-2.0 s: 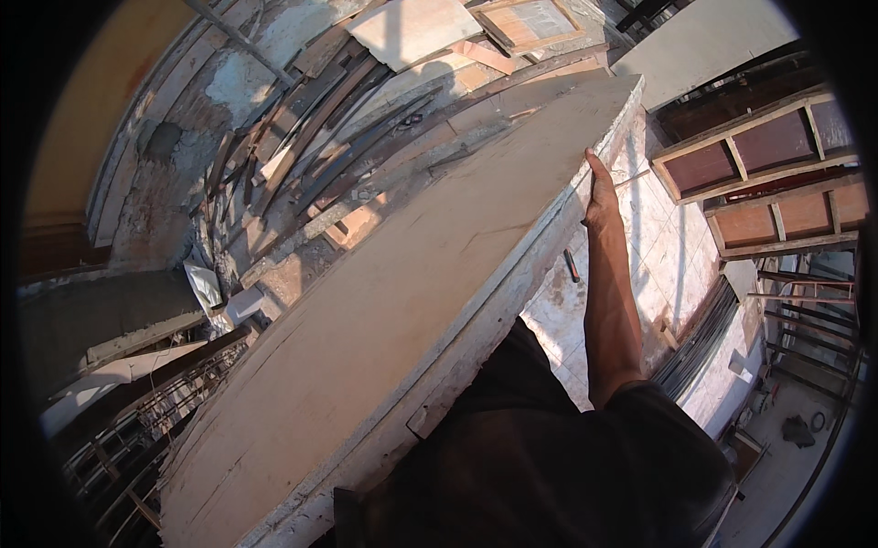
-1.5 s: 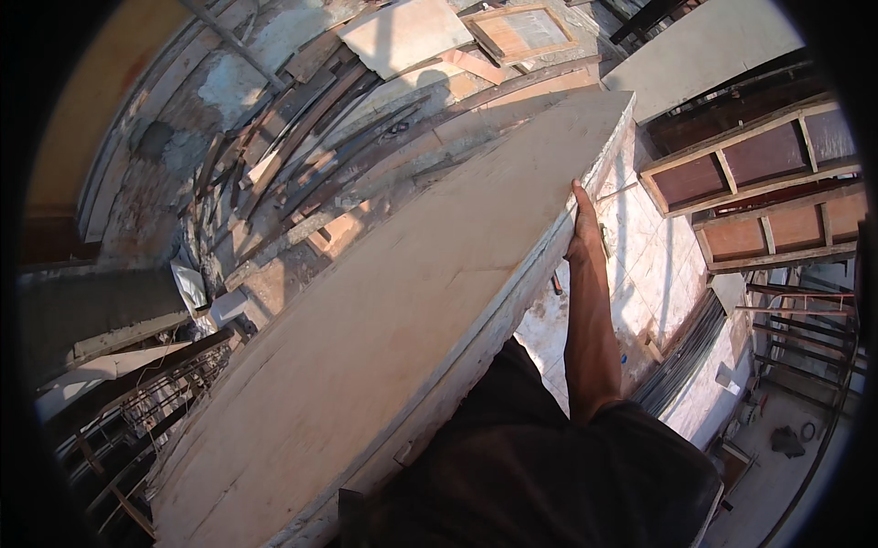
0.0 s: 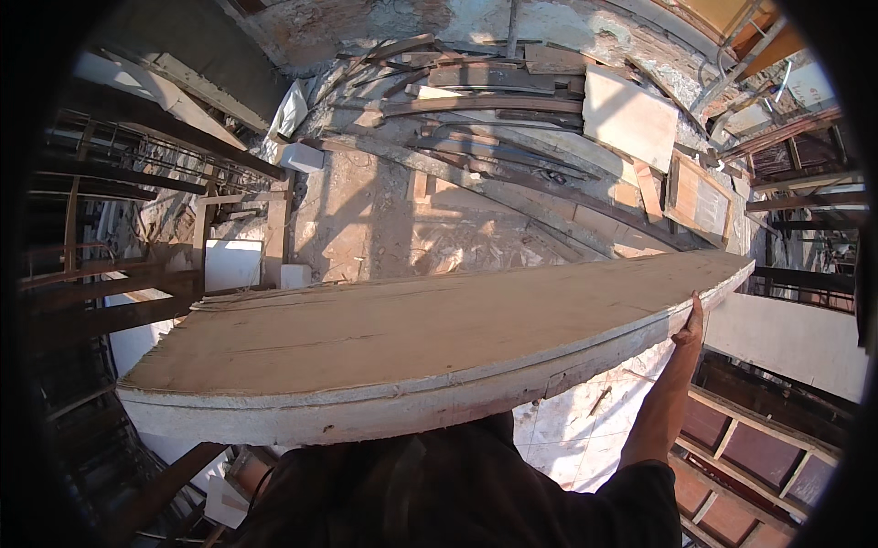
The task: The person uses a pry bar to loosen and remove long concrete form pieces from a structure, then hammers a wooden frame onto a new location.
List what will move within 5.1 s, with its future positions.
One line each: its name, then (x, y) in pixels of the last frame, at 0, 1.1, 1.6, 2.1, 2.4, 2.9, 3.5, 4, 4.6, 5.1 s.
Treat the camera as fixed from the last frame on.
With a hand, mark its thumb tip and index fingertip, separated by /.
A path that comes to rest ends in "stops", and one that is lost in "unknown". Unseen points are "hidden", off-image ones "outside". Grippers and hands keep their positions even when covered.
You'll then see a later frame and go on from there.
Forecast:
long wood-framed plywood form panel: (439, 336) (329, 384) (306, 412) (346, 474) (344, 486) (402, 518) outside outside hidden outside
right hand: (694, 290)/(680, 285) (360, 395)/(312, 357) (413, 463)/(369, 454) (441, 515)/(409, 518) (435, 512)/(396, 518) (472, 536)/outside unknown

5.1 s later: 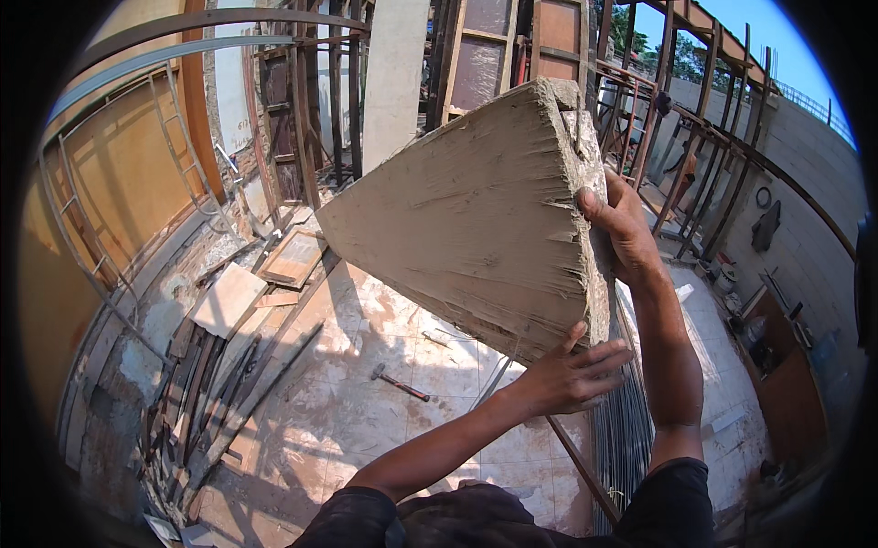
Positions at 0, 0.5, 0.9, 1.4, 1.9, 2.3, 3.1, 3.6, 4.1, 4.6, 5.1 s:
long wood-framed plywood form panel: (460, 219) (495, 309) (432, 302) (407, 386) (397, 385) (388, 356) (371, 374) (368, 379) (371, 381) (370, 382) (378, 394)
hammer with orange and black handle: (401, 385) (401, 385) (401, 385) (401, 385) (401, 385) (401, 385) (401, 385) (401, 385) (412, 394) (414, 390) (443, 386)
left hand: (597, 397)/(611, 375) (566, 269)/(562, 245) (518, 386)/(553, 352) (464, 496)/(499, 476) (447, 514)/(482, 503) (409, 457)/(430, 453) (408, 466)/(415, 464) (415, 472)/(424, 465) (415, 471)/(423, 464) (409, 476)/(415, 471) (409, 478)/(404, 477)
right hand: (579, 196)/(567, 166) (606, 370)/(614, 325) (572, 463)/(590, 440) (528, 542)/(523, 542) (490, 540)/(466, 541) (453, 499)/(432, 502) (453, 445)/(460, 445) (411, 400)/(412, 391) (425, 398)/(426, 396) (424, 394)/(425, 393) (450, 391)/(452, 392)

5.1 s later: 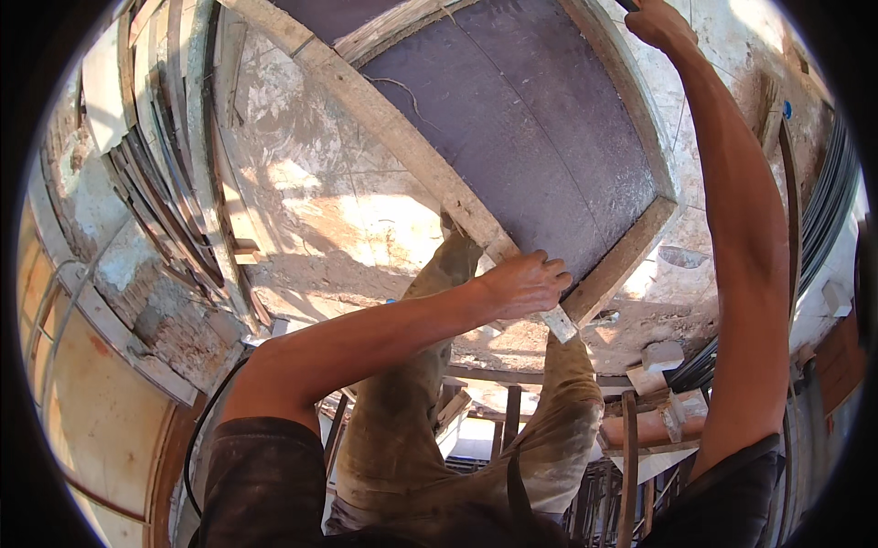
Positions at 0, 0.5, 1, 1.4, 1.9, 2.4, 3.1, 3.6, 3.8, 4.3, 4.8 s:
long wood-framed plywood form panel: (418, 27) (440, 27) (448, 38) (452, 36) (448, 40) (447, 42) (457, 48) (451, 51) (450, 50) (441, 53) (450, 62)
hammer with orange and black handle: (627, 4) (753, 230) (609, 244) (510, 200) (498, 201) (489, 206) (491, 203) (494, 231) (555, 206) (505, 199) (549, 256)
left hand: (533, 296)/(523, 294) (519, 258)/(531, 257) (496, 236)/(496, 208) (494, 192)/(474, 187) (483, 191)/(465, 193) (478, 191)/(465, 187) (473, 196)/(467, 195) (470, 194)/(470, 194) (468, 194)/(465, 195) (462, 190)/(446, 182) (445, 160)/(440, 146)
right hand: (646, 26)/(646, 23) (701, 241)/(700, 242) (586, 264)/(592, 267) (507, 234)/(521, 228) (514, 230)/(525, 226) (510, 236)/(519, 228) (513, 233)/(525, 227) (511, 245)/(512, 245) (557, 219)/(558, 217) (533, 217)/(535, 219) (543, 291)/(553, 287)

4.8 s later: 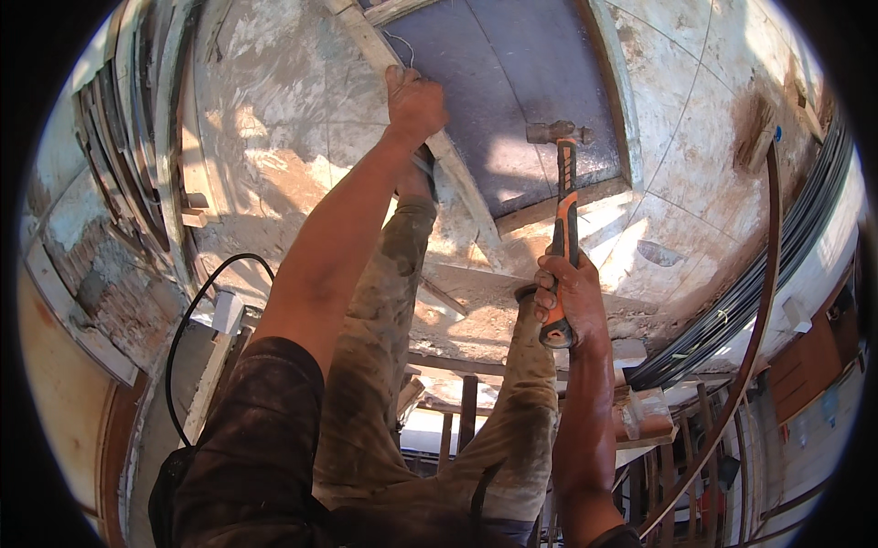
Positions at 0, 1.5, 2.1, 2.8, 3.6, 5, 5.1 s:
long wood-framed plywood form panel: (460, 16) (444, 9) (444, 11) (449, 7) (453, 4) outside outside
hammer with orange and black handle: (567, 212) (512, 174) (471, 164) (461, 170) (480, 96) (566, 228) (556, 231)
left hand: (434, 115)/(429, 101) (406, 71)/(361, 80) (402, 71)/(363, 76) (384, 46)/(360, 67) (379, 53)/(363, 67) (403, 122)/(415, 125) (413, 122)/(413, 116)
right hand: (543, 257)/(551, 256) (502, 222)/(515, 222) (455, 217)/(466, 217) (423, 194)/(427, 197) (498, 145)/(511, 139) (557, 270)/(558, 278) (547, 274)/(555, 277)

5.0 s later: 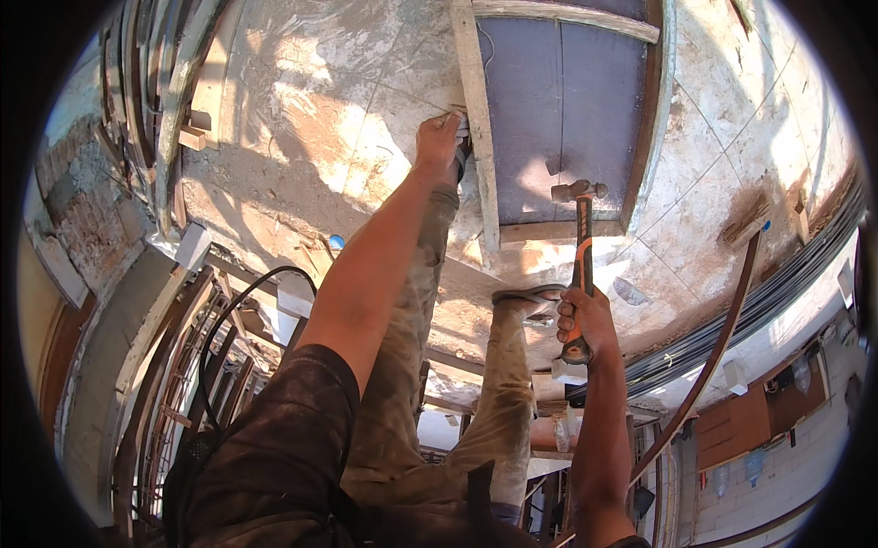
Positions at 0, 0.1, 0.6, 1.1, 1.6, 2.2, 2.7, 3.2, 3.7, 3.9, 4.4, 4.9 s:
long wood-framed plywood form panel: (562, 21) (550, 14) (568, 44) (575, 60) (570, 56) (566, 47) (562, 49) (580, 65) (635, 124) (635, 121) (637, 124) (645, 129)
hammer with orange and black handle: (583, 258) (573, 257) (549, 245) (551, 157) (555, 203) (530, 184) (509, 188) (575, 253) (581, 327) (556, 312) (520, 292) (515, 316)
left hand: (457, 112)/(463, 118) (467, 115)/(465, 109) (476, 107)/(464, 98) (470, 108)/(460, 107) (469, 111)/(459, 112) (463, 108)/(449, 113) (455, 108)/(439, 114) (489, 146)/(473, 104) (469, 229)/(484, 208) (468, 224)/(475, 208) (465, 226)/(471, 205) (497, 219)/(505, 200)
right hand: (566, 290)/(565, 297) (557, 291)/(561, 294) (533, 256)/(538, 254) (549, 194)/(562, 167) (532, 202)/(539, 209) (517, 207)/(526, 194) (497, 204)/(509, 197) (557, 261)/(559, 259) (567, 327)/(566, 325) (548, 316)/(547, 313) (509, 293)/(513, 291) (519, 305)/(510, 307)

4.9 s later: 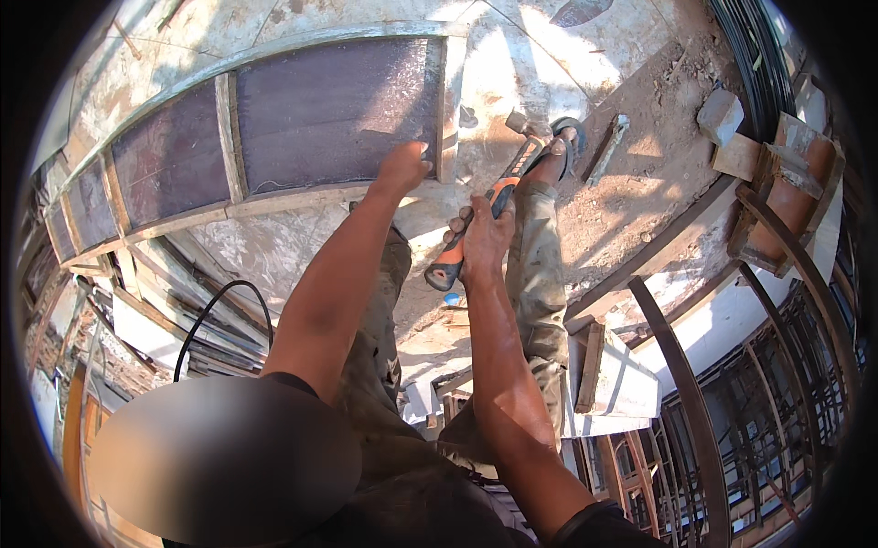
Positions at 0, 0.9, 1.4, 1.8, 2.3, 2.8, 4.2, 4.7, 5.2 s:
long wood-framed plywood form panel: (213, 144) (227, 144) (267, 148) (264, 169) (260, 196) (263, 185) (263, 189) (250, 183) (255, 171)
hammer with orange and black handle: (497, 196) (492, 193) (540, 184) (516, 168) (533, 183) (514, 175) (556, 126) (535, 139) (548, 137)
left hand: (429, 167)/(419, 151) (400, 203)/(386, 167) (426, 188)/(418, 166) (427, 191)/(421, 167) (436, 201)/(414, 172) (427, 209)/(416, 171) (437, 204)/(432, 134) (439, 164)/(423, 119) (436, 167)/(424, 137)
right hand: (475, 190)/(480, 200) (482, 190)/(479, 190) (538, 214)/(545, 192) (512, 184)/(519, 174) (521, 188)/(524, 193) (508, 186)/(516, 183) (542, 115)/(541, 117) (518, 134)/(527, 134) (529, 131)/(537, 138)

